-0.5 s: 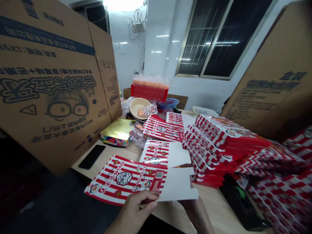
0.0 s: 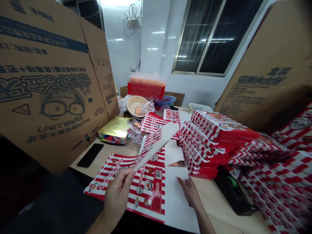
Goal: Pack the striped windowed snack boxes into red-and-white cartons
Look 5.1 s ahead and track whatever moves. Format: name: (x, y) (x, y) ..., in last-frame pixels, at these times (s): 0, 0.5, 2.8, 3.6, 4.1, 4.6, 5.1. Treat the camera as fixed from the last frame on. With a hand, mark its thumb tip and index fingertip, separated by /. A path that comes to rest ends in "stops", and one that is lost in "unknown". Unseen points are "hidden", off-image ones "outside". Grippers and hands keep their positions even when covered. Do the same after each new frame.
red-and-white striped carton: (146, 151) hidden (153, 179) (140, 176) (127, 175) (136, 175) (138, 170)
red-and-white striped carton: (146, 185) (144, 182) (141, 201) stops
left hand: (134, 175)/(138, 174) (160, 211)/(161, 201) (140, 170)/(135, 175) unknown

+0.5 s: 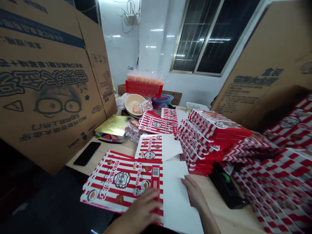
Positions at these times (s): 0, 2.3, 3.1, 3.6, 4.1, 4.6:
red-and-white striped carton: hidden (151, 176) (137, 173) (125, 172) (133, 172) (135, 167)
red-and-white striped carton: (141, 179) (138, 197) stops
left hand: (157, 206)/(158, 197) (137, 167)/(132, 172) unknown

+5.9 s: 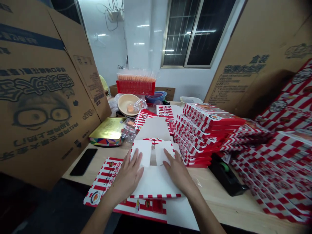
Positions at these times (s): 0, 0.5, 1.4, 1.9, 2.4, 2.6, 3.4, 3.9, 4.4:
red-and-white striped carton: (154, 168) (158, 170) (156, 177) (157, 181) (155, 183) (159, 173) (161, 152) (112, 125) (114, 123)
red-and-white striped carton: (139, 204) (139, 204) (139, 204) (139, 204) (139, 204) (139, 204) (139, 204) (139, 204) (143, 189)
left hand: (139, 166)/(141, 154) (144, 142)/(147, 139) (142, 158)/(149, 146) (145, 159)/(146, 143) (131, 144)/(143, 152) (101, 133)/(128, 133) (129, 145)/(127, 126) (89, 131)/(85, 120) (89, 125)/(89, 120)
right hand: (167, 161)/(166, 149) (169, 154)/(178, 135) (160, 156)/(154, 149) (155, 170)/(150, 147) (170, 146)/(173, 135) (180, 147)/(188, 120) (173, 189)/(160, 199) (173, 187)/(176, 175) (189, 195)/(188, 195)

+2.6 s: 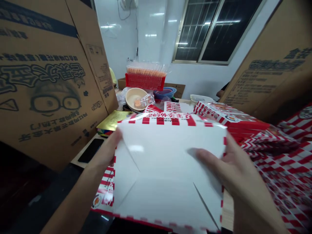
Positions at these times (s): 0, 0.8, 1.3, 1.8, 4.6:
red-and-white striped carton: (168, 170) (169, 149) (120, 117) (122, 115) (112, 114)
red-and-white striped carton: (106, 189) (106, 189) (106, 189) (151, 183) (189, 88)
left hand: (111, 123)/(137, 126) (138, 138)/(136, 119) (98, 121)/(94, 110) (98, 115)/(98, 110) unknown
right hand: (196, 146)/(206, 117) (180, 187)/(166, 196) (176, 184)/(180, 173) (193, 194)/(192, 194) outside/(276, 76)

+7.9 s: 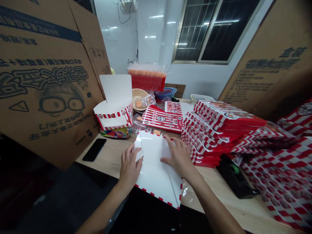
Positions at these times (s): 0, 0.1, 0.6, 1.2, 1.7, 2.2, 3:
red-and-white striped carton: (157, 168) (156, 168) (158, 170) (161, 176) (157, 175) (165, 179) hidden
left hand: (139, 158)/(142, 151) (138, 161)/(145, 156) (140, 162)/(145, 161) (141, 167)/(142, 154) (137, 163)/(131, 147) (87, 142)/(120, 145) unknown
right hand: (163, 157)/(165, 136) (163, 155)/(164, 136) (167, 158)/(164, 140) (152, 155)/(161, 138) (153, 159)/(155, 136) (183, 172)/(187, 148) (174, 151)/(181, 134)

